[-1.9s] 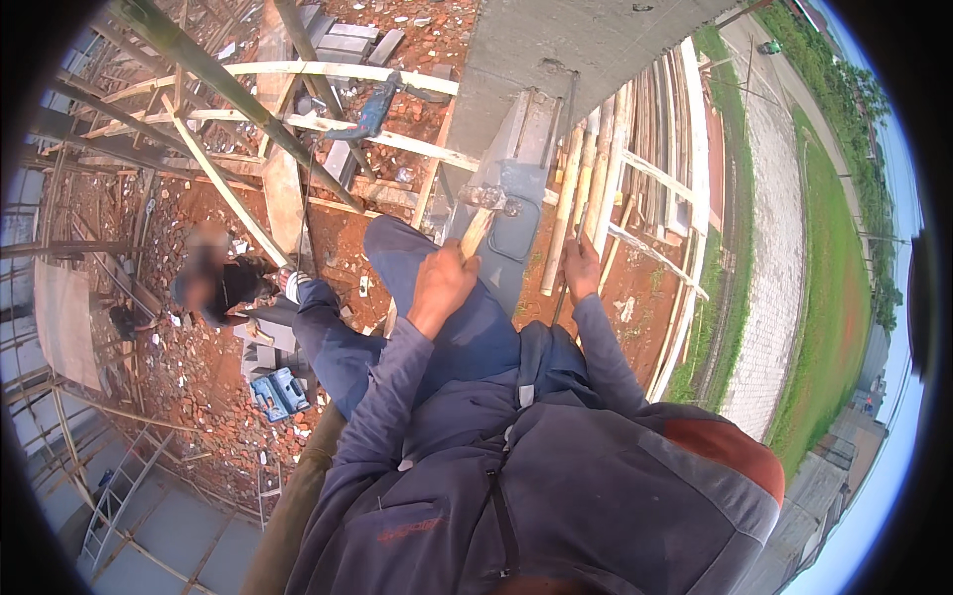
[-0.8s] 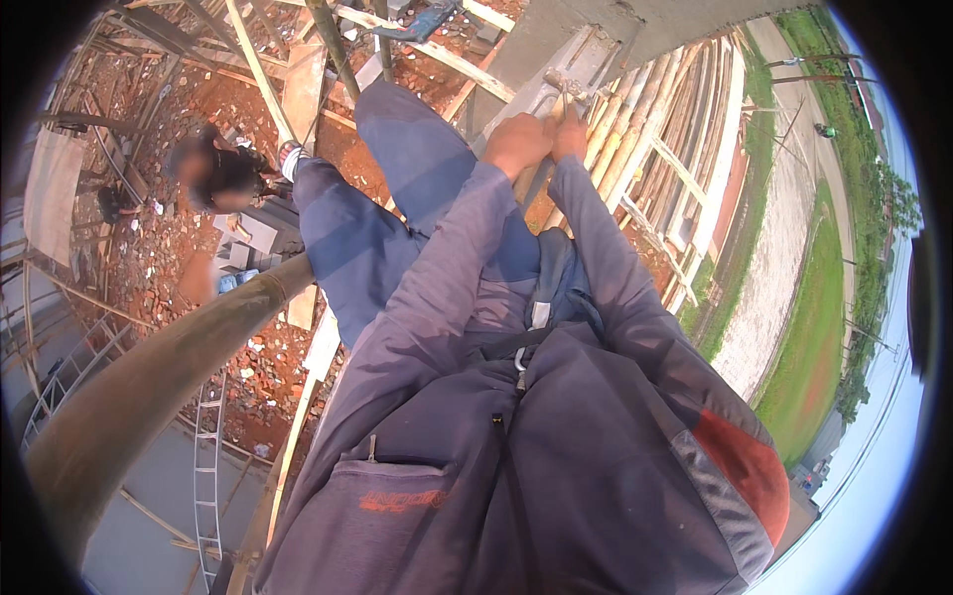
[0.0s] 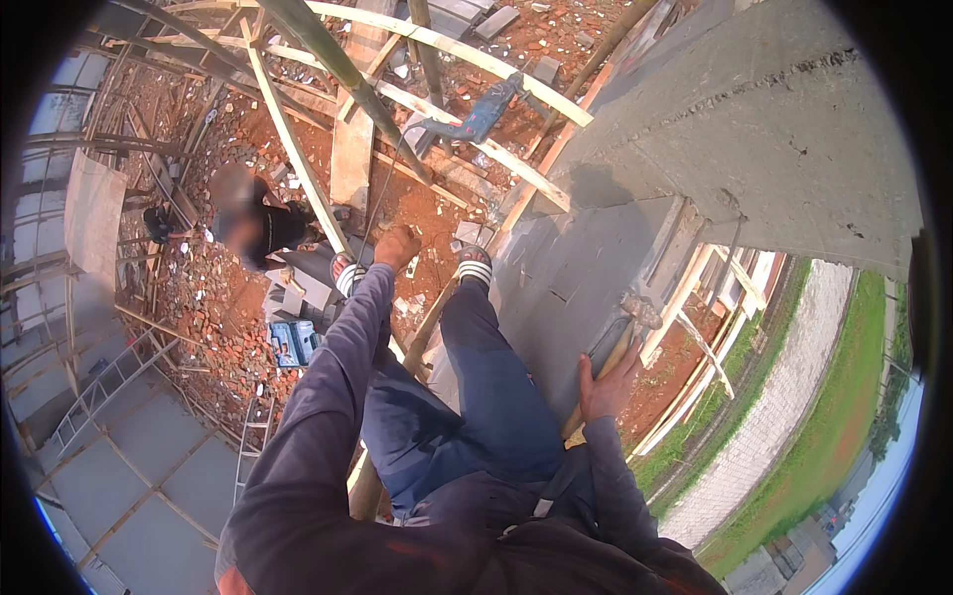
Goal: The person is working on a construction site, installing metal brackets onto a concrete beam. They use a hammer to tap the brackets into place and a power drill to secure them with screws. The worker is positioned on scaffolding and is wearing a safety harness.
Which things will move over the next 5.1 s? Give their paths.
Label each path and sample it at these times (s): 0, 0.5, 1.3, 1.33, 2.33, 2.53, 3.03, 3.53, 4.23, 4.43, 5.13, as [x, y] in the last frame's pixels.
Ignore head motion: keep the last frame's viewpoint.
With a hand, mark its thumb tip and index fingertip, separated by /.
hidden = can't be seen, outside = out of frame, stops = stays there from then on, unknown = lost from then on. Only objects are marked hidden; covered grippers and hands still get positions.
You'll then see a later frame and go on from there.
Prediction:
blue rotary hammer drill: [485, 113] [485, 113] [420, 163] [413, 165] [437, 360] [423, 377] [391, 369] [443, 351] [612, 384] [630, 386] [614, 374]
short steel rebar rod: hidden hidden [630, 359] [626, 353] [656, 445] [619, 420] [687, 240] [690, 300] hidden hidden hidden
left hand: [414, 239]/[406, 234] [444, 131]/[456, 108] [361, 188]/[377, 145] [353, 199]/[362, 155] [419, 428]/[411, 404] [416, 436]/[409, 426] [405, 429]/[399, 421] [433, 446]/[413, 413] [505, 454]/[545, 422] [512, 448]/[557, 417] [483, 427]/[502, 400]
right hand: [585, 356]/[641, 338] [595, 385]/[656, 376] [619, 383]/[632, 359] [618, 382]/[629, 356] [646, 437]/[651, 424] [617, 414]/[622, 396] [659, 237]/[673, 231] [594, 317]/[625, 265] [762, 284]/[758, 271] [771, 268]/[768, 275] [712, 241]/[708, 241]

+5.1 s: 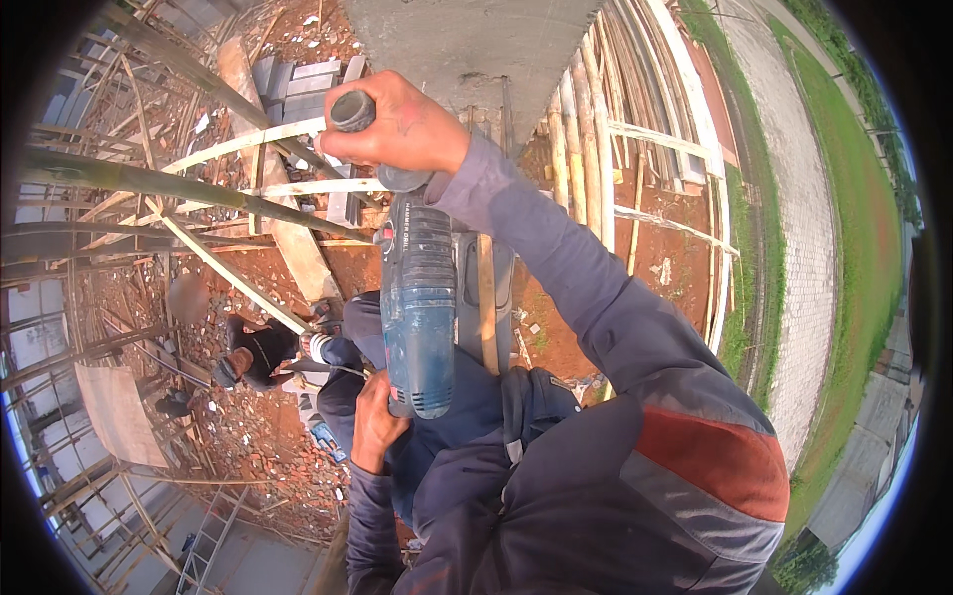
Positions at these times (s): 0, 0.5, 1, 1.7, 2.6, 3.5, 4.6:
blue rotary hammer drill: [417, 290] [418, 256] [433, 250] [437, 240] [448, 226] [414, 237] [409, 241]
left hand: [405, 403]/[399, 370] [376, 356]/[375, 322] [370, 332]/[382, 311] [381, 326]/[391, 307] [394, 338]/[408, 312] [347, 338]/[356, 302] [343, 350]/[347, 304]
right hand: [322, 144]/[342, 143] [408, 141]/[439, 143] [473, 148]/[492, 158] [445, 144]/[463, 152] [488, 93]/[502, 106] [406, 90]/[422, 100] [382, 79]/[400, 85]

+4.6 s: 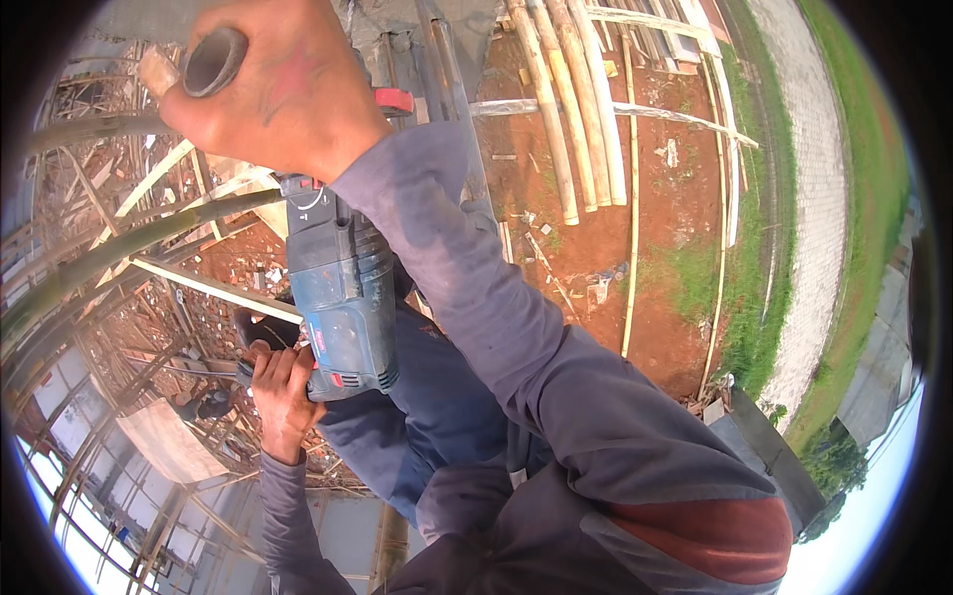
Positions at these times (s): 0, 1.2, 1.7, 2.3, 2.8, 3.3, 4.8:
blue rotary hammer drill: [340, 275] [356, 272] [345, 280] [321, 267] [355, 231] [350, 228] [382, 239]
left hand: [325, 391]/[309, 347] [337, 386]/[329, 353] [334, 406]/[314, 369] [294, 388]/[277, 357] [317, 376]/[311, 331] [342, 351]/[341, 317] [391, 374]/[389, 345]
right hand: [173, 103]/[211, 86] [173, 90]/[194, 61] [160, 33]/[192, 9] outside outside outside outside

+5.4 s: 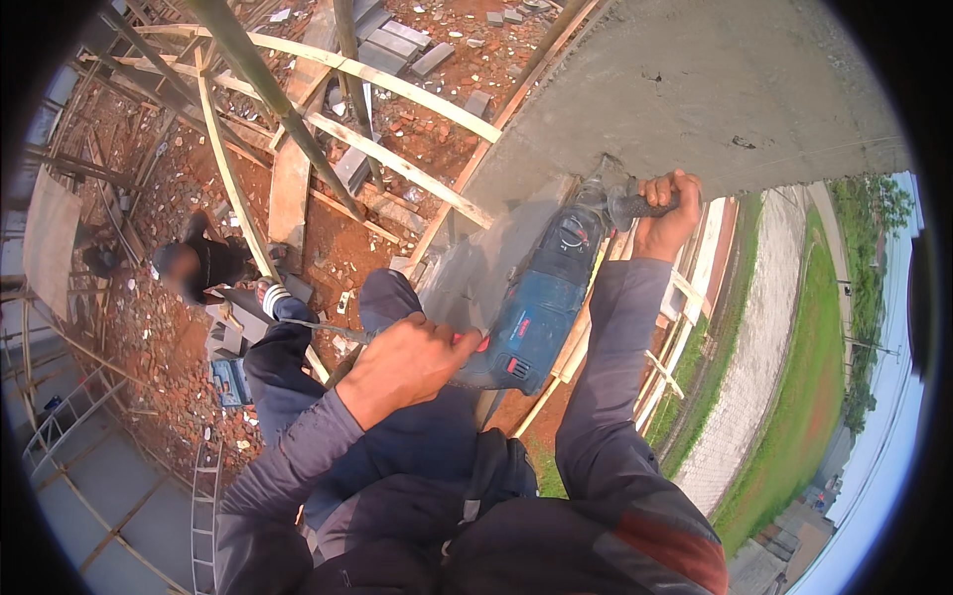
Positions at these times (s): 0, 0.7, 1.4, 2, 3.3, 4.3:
blue rotary hammer drill: [548, 290] [551, 277] [530, 282] [539, 290] [417, 356] [412, 347]
left hand: [440, 362]/[462, 343] [447, 351]/[475, 328] [422, 330]/[437, 314] [438, 357]/[465, 336] [353, 444]/[367, 422] [356, 437]/[349, 410]
right hand: [679, 174]/[680, 191] [669, 152]/[671, 164] [676, 167]/[675, 177] [666, 155]/[667, 168] [411, 222]/[408, 201] [351, 210]/[365, 219]

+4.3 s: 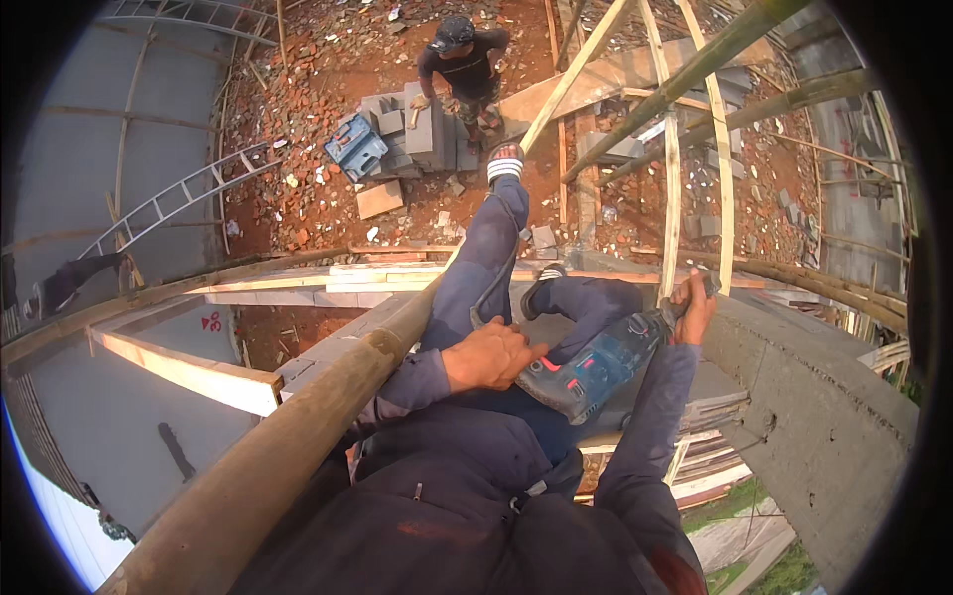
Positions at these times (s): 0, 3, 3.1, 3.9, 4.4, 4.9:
wooden-handled hammer: [617, 457] [617, 457] [617, 457] [617, 457] [649, 456] [649, 449]
blue rotary hammer drill: [603, 364] [702, 239] stops
left hand: [514, 366]/[539, 349] [619, 426]/[622, 404] [621, 425]/[623, 402] [608, 431]/[617, 406] [608, 433]/[617, 409] [595, 432]/[609, 405]
right hand: [695, 270]/[692, 285] [653, 456]/[656, 454] [646, 451]/[647, 450] [681, 425]/[673, 417] [715, 416]/[709, 404] [715, 412]/[713, 399]

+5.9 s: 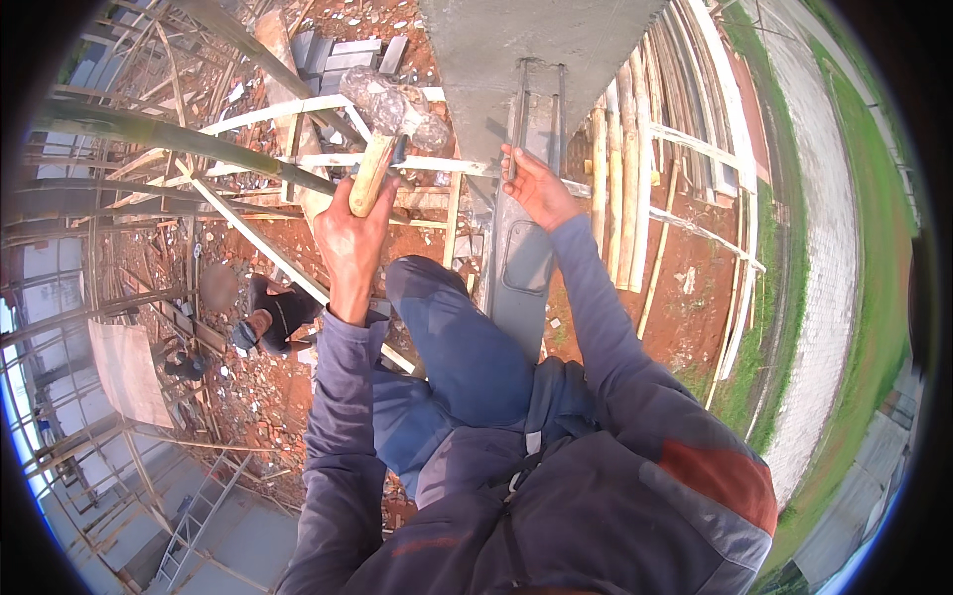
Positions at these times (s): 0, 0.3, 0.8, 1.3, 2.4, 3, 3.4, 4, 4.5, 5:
wooden-handled hammer: [374, 161] [440, 241] [446, 242] [438, 210] [441, 235] [436, 220] [422, 206] [419, 203] [428, 218] [435, 193]
left hand: [387, 191]/[365, 197] [408, 251]/[406, 231] [417, 235]/[413, 218] [405, 222]/[397, 208] [397, 216]/[401, 199] [394, 218]/[394, 200] [374, 214]/[374, 194] [374, 210]/[373, 191] [392, 220]/[396, 201] [398, 200]/[395, 187]
right hand: [517, 151]/[499, 150] [513, 147]/[495, 148] [509, 147]/[493, 145] [512, 148]/[498, 146] [511, 143]/[497, 141] [514, 130]/[494, 132] [515, 106]/[505, 119] [579, 102]/[493, 108] [583, 102]/[506, 113] [578, 101]/[504, 116]

